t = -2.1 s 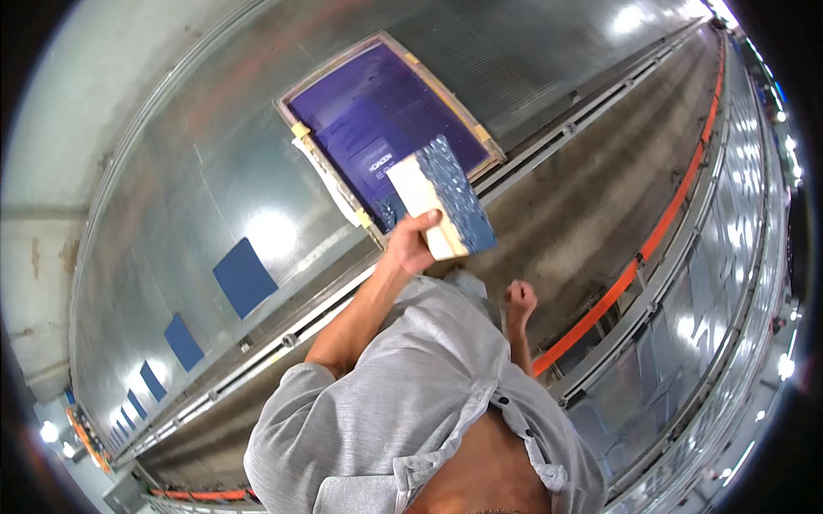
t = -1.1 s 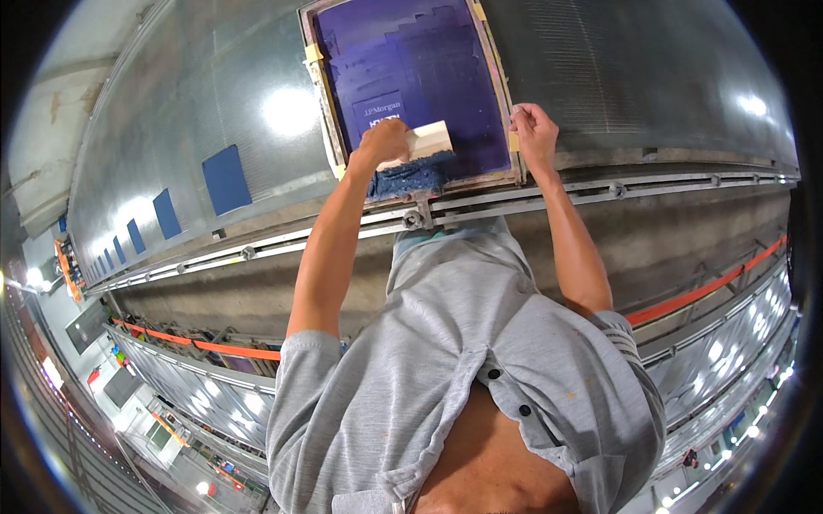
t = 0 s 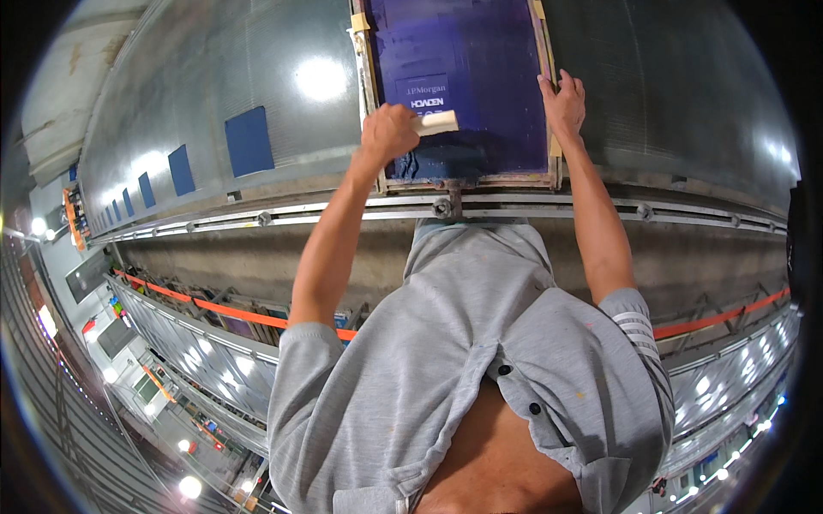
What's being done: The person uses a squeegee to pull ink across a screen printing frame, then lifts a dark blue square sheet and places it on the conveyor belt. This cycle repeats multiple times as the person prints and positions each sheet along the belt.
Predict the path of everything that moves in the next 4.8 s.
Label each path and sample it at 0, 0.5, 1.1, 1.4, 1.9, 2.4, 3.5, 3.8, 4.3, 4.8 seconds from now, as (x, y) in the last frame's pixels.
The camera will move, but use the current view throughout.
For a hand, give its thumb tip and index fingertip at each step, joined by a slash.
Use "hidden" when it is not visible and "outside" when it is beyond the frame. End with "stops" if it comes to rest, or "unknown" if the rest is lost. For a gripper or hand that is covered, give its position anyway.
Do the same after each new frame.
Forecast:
wooden squeegee: (424, 127) (422, 153) (441, 132) (460, 150) (441, 181) (431, 145) (451, 154) (444, 150) (441, 141) (436, 108)
purple screen printing frame: (458, 77) (456, 82) (459, 86) (459, 82) (459, 81) (458, 76) (462, 72) (453, 72) (441, 67) (441, 67)
left hand: (406, 127)/(413, 119) (409, 144)/(411, 138) (421, 139)/(426, 130) (443, 152)/(449, 138) (421, 189)/(435, 177) (420, 137)/(428, 127) (440, 161)/(439, 145) (425, 154)/(431, 140) (417, 143)/(423, 137) (415, 106)/(422, 104)
right hand: (542, 78)/(561, 71) (542, 82)/(556, 75) (542, 83)/(556, 75) (545, 84)/(558, 75) (544, 81)/(560, 75) (547, 80)/(562, 72) (557, 78)/(572, 71) (548, 78)/(563, 70) (498, 78)/(510, 60) (461, 109)/(455, 103)

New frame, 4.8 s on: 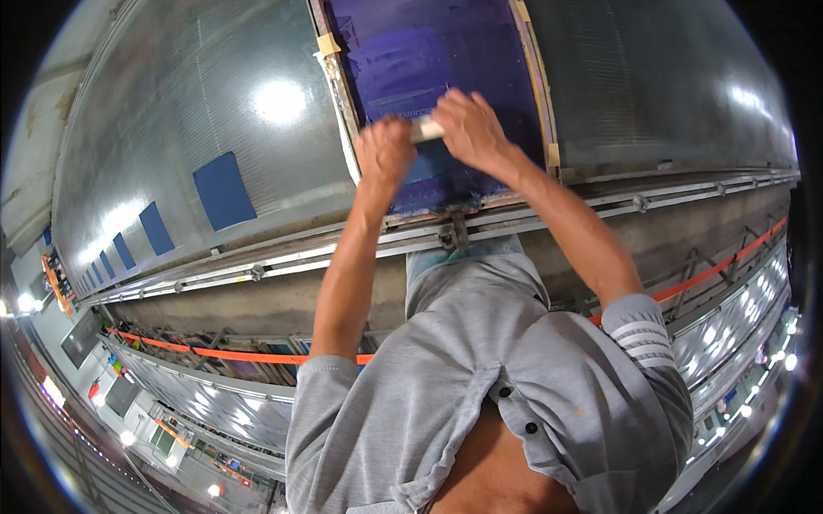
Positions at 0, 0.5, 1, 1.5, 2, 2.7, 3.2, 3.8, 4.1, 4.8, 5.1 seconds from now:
wooden squeegee: (423, 131) (408, 89) (425, 154) (426, 173) (298, 206) (261, 213) (259, 200) (252, 216) (231, 156) (235, 158) (248, 225)
purple screen printing frame: (435, 93) (435, 93) (435, 93) (437, 95) (287, 133) (254, 147) (232, 156) (232, 156) (232, 156) (259, 154) (246, 154)
left hand: (401, 132)/(407, 128) (385, 91)/(389, 86) (393, 161)/(403, 151) (405, 182)/(415, 162) (282, 217)/(285, 201) (247, 219)/(250, 213) (245, 211)/(247, 207) (240, 222)/(248, 214) (215, 166)/(220, 162) (217, 169)/(224, 165) (239, 232)/(239, 218)
right hand: (450, 128)/(443, 123) (435, 80)/(431, 83) (451, 152)/(458, 129) (527, 82)/(542, 69) (398, 85)/(411, 66) (350, 103)/(361, 85) (260, 153)/(272, 131) (262, 211)/(260, 213) (245, 152)/(240, 147) (313, 112)/(339, 84) (341, 103)/(354, 84)

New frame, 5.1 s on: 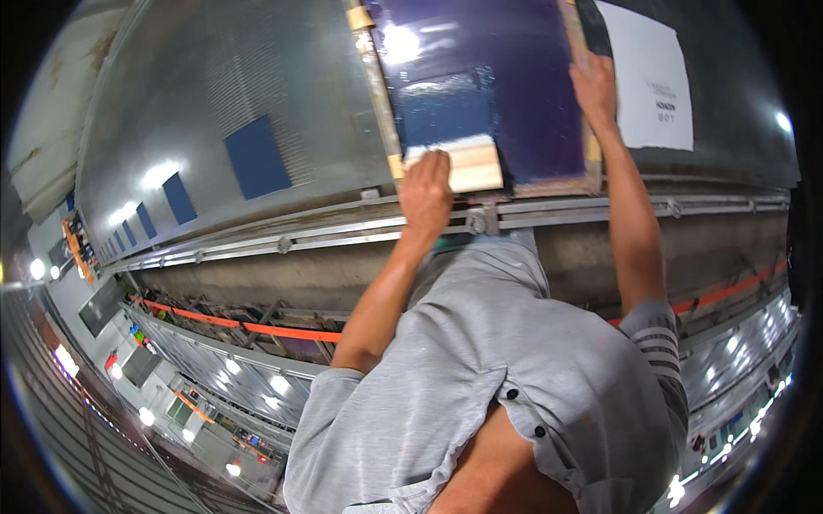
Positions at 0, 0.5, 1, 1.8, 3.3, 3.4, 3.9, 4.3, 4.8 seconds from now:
wooden squeegee: (458, 166) (302, 189) (295, 189) (298, 186) (296, 185) (296, 184) (299, 187) (320, 184) (472, 168)
purple screen printing frame: (481, 77) (308, 104) (303, 105) (310, 103) (316, 105) (315, 103) (314, 101) (329, 76) (497, 62)
left hand: (438, 174)/(445, 154) (295, 201)/(298, 179) (282, 199)/(290, 180) (286, 194)/(296, 176) (288, 187)/(298, 176) (287, 187)/(297, 176) (288, 191)/(297, 177) (307, 195)/(312, 174) (456, 165)/(464, 149)
right hand: (574, 64)/(588, 51) (408, 78)/(421, 64) (391, 90)/(404, 71) (397, 89)/(409, 72) (398, 91)/(412, 74) (398, 90)/(412, 74) (396, 90)/(407, 77) (416, 70)/(426, 45) (595, 69)/(604, 53)

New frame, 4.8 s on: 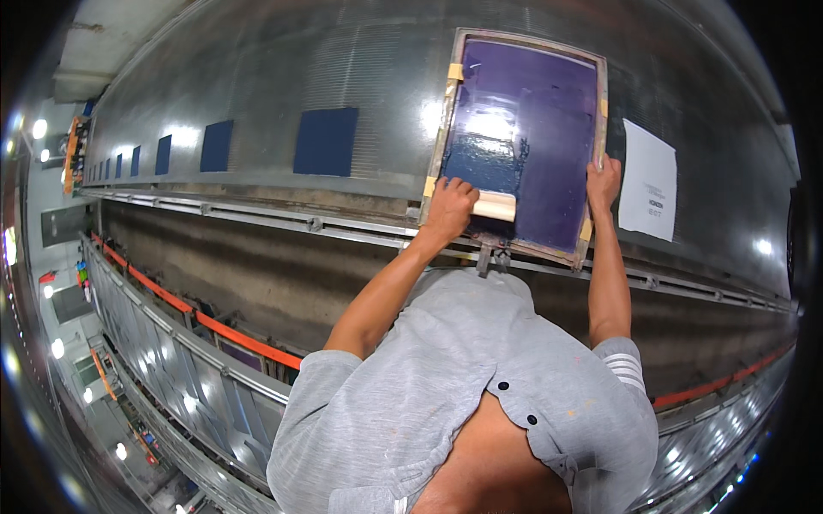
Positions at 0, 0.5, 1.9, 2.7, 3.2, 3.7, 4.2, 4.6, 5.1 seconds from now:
wooden squeegee: (484, 206) (479, 231) (473, 223) stops
purple screen printing frame: (522, 139) (518, 141) (491, 120) stops
dark blue square sheet: (325, 141) (325, 141) (294, 116) (283, 43) (313, 106) (316, 125) (323, 131) stops
left hand: (466, 207)/(477, 196) (460, 246)/(476, 218) (315, 148)/(315, 150) (303, 65)/(309, 61) (321, 151)/(322, 147) (315, 169)/(318, 163) (320, 175)/(320, 171) stops
right hand: (593, 164)/(604, 153) (589, 168)/(610, 168) (356, 168)/(340, 187) (362, 53)/(365, 56) (371, 144)/(371, 148) (369, 169)/(368, 175) (370, 176)/(368, 184) stops

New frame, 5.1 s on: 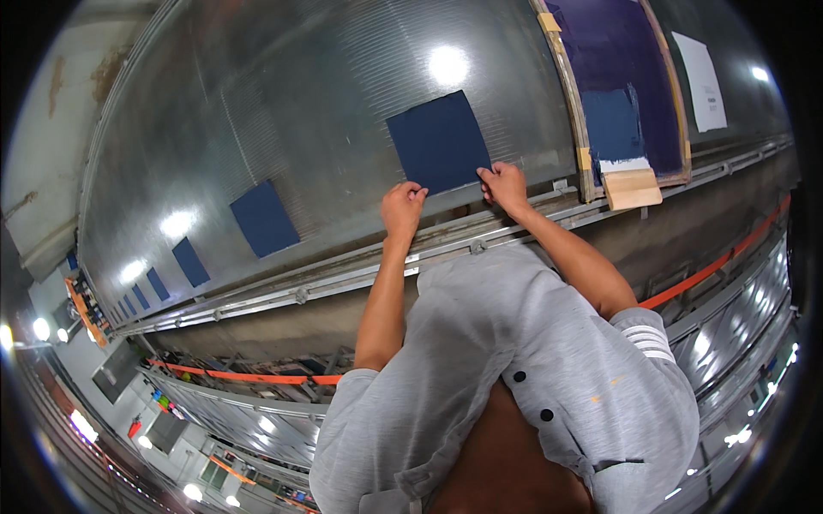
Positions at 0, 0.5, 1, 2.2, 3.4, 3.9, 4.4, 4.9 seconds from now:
wooden squeegee: (630, 185) (630, 185) (630, 185) (596, 197) (480, 205) (477, 209) (451, 145) (439, 108)
purple screen printing frame: (617, 87) (617, 87) (614, 88) (593, 70) (468, 111) (463, 109) (463, 118) (463, 118)
left hand: (423, 190)/(416, 188) (473, 139)/(450, 102) (524, 187)/(506, 172) (592, 215)/(593, 204) (461, 217)/(464, 203) (456, 212)/(463, 197) (429, 152)/(438, 140) (416, 124)/(426, 114)
right hand: (481, 168)/(485, 182) (566, 206)/(556, 214) (687, 137)/(692, 136) (699, 124)/(708, 114) (564, 105)/(573, 90) (548, 103)/(558, 84) (473, 137)/(468, 134) (461, 108)/(459, 106)

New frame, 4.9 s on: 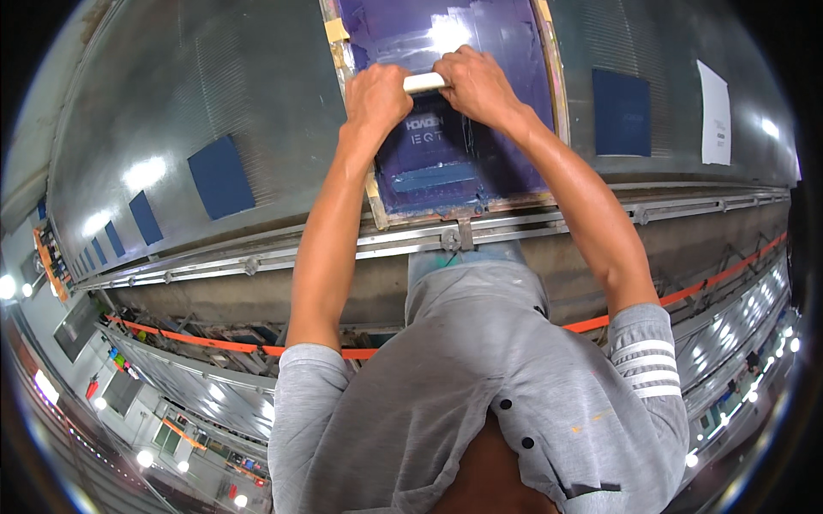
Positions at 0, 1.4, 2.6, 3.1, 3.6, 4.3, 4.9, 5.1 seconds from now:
wooden squeegee: (424, 84) (282, 216) (405, 190) (406, 216) (398, 217) stops
purple screen printing frame: (446, 98) (283, 104) (435, 79) (436, 83) (441, 72) stops
dark blue square sheet: (221, 179) (221, 179) (221, 179) (221, 179) (229, 170) (214, 173) (161, 130) (180, 136)
left hand: (397, 96)/(410, 87) (270, 228)/(272, 206) (388, 198)/(394, 176) (403, 232)/(407, 205) (235, 193)/(235, 195) (248, 183)/(273, 192) (170, 128)/(176, 127) (199, 147)/(203, 146)
right hand: (449, 88)/(448, 85) (390, 102)/(402, 89) (549, 92)/(561, 72) (550, 98)/(575, 90) (293, 176)/(305, 174) (256, 162)/(259, 166) (206, 93)/(210, 96) (235, 122)/(237, 125)

